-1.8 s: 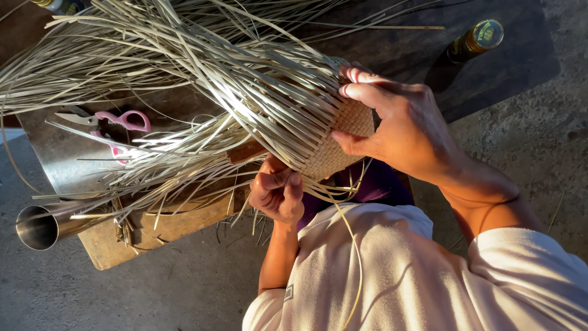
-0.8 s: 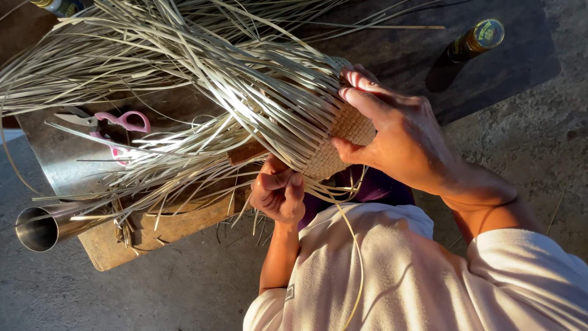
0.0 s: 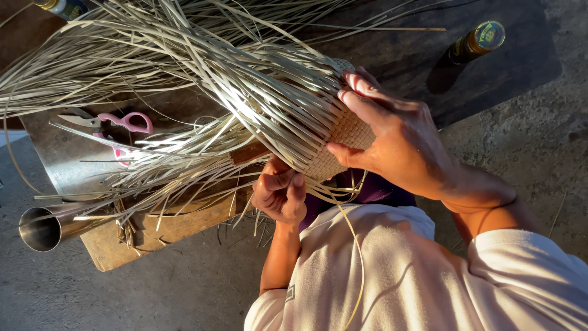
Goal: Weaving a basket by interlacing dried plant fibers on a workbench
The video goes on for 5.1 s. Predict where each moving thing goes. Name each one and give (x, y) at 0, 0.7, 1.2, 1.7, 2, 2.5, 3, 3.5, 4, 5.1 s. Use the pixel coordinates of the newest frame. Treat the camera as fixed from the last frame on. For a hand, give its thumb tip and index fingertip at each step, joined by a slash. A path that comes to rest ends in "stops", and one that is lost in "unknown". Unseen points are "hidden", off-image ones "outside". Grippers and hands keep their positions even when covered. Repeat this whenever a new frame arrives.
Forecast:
left hand: (297, 177)/(288, 188) (297, 177)/(288, 188) (298, 177)/(289, 186) (297, 177)/(289, 186) (298, 176)/(289, 187) (298, 176)/(288, 188) (296, 176)/(288, 186) (296, 175)/(288, 186) (296, 176)/(288, 186) (302, 166)/(289, 187)
right hand: (332, 139)/(343, 94) (329, 143)/(339, 99) (331, 149)/(339, 99) (324, 154)/(337, 98) (322, 157)/(337, 97) (317, 158)/(329, 94) (313, 160)/(322, 97) (314, 163)/(318, 103) (303, 170)/(315, 110) (423, 118)/(428, 107)

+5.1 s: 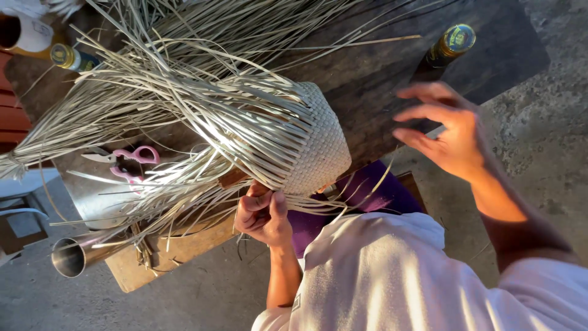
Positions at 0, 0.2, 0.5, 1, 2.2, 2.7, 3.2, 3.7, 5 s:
partly woven straw basket on a wooden mold: (301, 140) (304, 145) (305, 141) (308, 143) (306, 144) (311, 146) (311, 147) (309, 152) (305, 152)
right hand: (394, 135)/(395, 125) (334, 144)/(329, 121) (317, 136)/(329, 104) (328, 132)/(323, 105) (327, 141)/(314, 101) (332, 137)/(312, 100) (325, 132)/(310, 104) (321, 142)/(308, 115) (323, 146)/(311, 131)

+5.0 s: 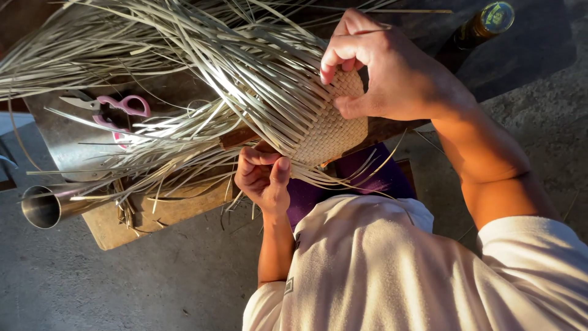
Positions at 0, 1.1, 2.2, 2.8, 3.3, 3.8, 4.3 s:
partly woven straw basket on a wooden mold: (318, 110) (314, 112) (311, 110) (309, 110) (308, 110) (307, 111) (303, 115)
right hand: (338, 106)/(329, 86) (331, 118)/(315, 75) (328, 129)/(309, 70) (326, 127)/(307, 69) (316, 136)/(301, 69) (315, 140)/(299, 71) (313, 147)/(297, 73)

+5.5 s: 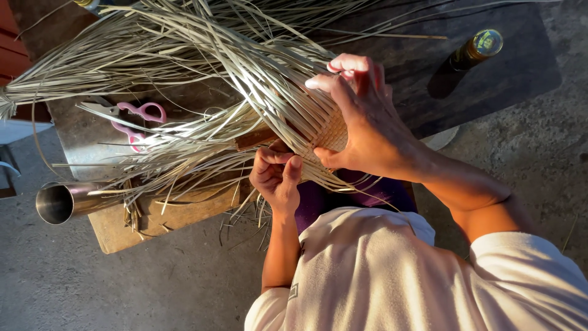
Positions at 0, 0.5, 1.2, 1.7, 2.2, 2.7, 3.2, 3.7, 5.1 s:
left hand: (295, 158)/(289, 166) (296, 157)/(287, 166) (295, 156)/(289, 164) (289, 160)/(288, 166) (287, 160)/(287, 165) (287, 159)/(285, 165) (284, 156)/(291, 159) (286, 148)/(289, 156) (287, 148)/(290, 150)
right hand: (319, 153)/(314, 82) (316, 152)/(312, 85) (312, 158)/(307, 90) (310, 159)/(304, 92) (294, 159)/(300, 92) (304, 154)/(305, 92) (312, 167)/(316, 155) (308, 153)/(307, 155) (321, 161)/(329, 147)

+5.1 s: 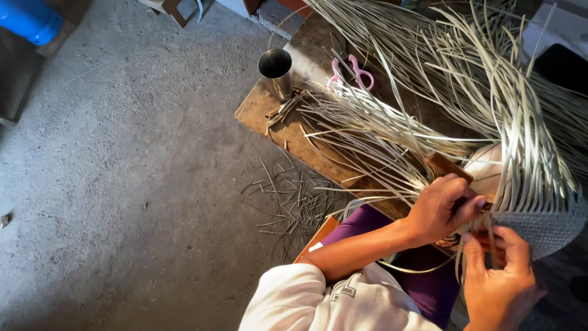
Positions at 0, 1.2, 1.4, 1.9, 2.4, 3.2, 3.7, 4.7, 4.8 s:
partly woven straw basket on a wooden mold: (528, 208) (531, 204) (530, 205) (530, 201) (505, 202) (539, 207) (549, 210) (516, 209) (512, 207)
left hand: (481, 200)/(472, 203) (484, 199)/(462, 214) (484, 201)/(467, 215) (486, 198)/(468, 215) (457, 185)/(451, 202) (473, 183)/(454, 199) (537, 189)/(493, 158) (476, 192)/(459, 202) (476, 192)/(459, 203)
right hand: (469, 232)/(494, 231) (475, 215)/(482, 232) (480, 212)/(485, 236) (480, 213)/(492, 229) (506, 235)/(508, 251) (504, 250)/(522, 257) (496, 232)/(494, 244) (544, 180)/(550, 179) (524, 170)/(533, 165)

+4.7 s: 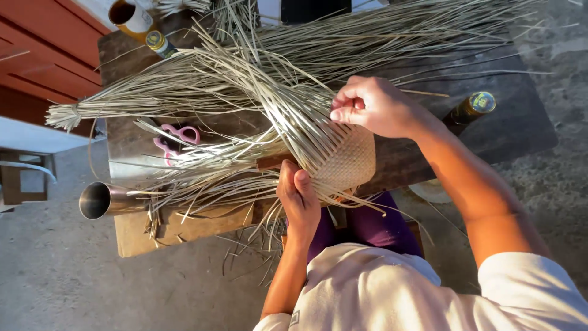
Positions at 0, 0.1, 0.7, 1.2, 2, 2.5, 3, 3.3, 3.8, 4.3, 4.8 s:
partly woven straw basket on a wooden mold: (337, 154) (335, 155) (324, 165) (344, 144) (323, 141) (320, 139) (314, 140) (326, 139) (327, 139) (330, 139) (335, 140)
left hand: (297, 175)/(304, 184) (298, 175)/(304, 185) (297, 179)/(301, 184) (297, 178)/(300, 185) (302, 177)/(301, 184) (309, 182)/(302, 182) (310, 180)/(304, 181) (309, 179)/(305, 179) (316, 181)/(308, 183) (318, 180)/(307, 183) (317, 175)/(305, 176)
right hand: (334, 118)/(339, 113) (321, 121)/(324, 111) (290, 150)/(275, 84) (441, 221)/(444, 204) (397, 121)/(337, 116) (325, 183)/(317, 186) (309, 175)/(304, 167) (330, 186)/(327, 186) (322, 174)/(323, 172) (322, 170)/(324, 169) (341, 176)/(341, 171)

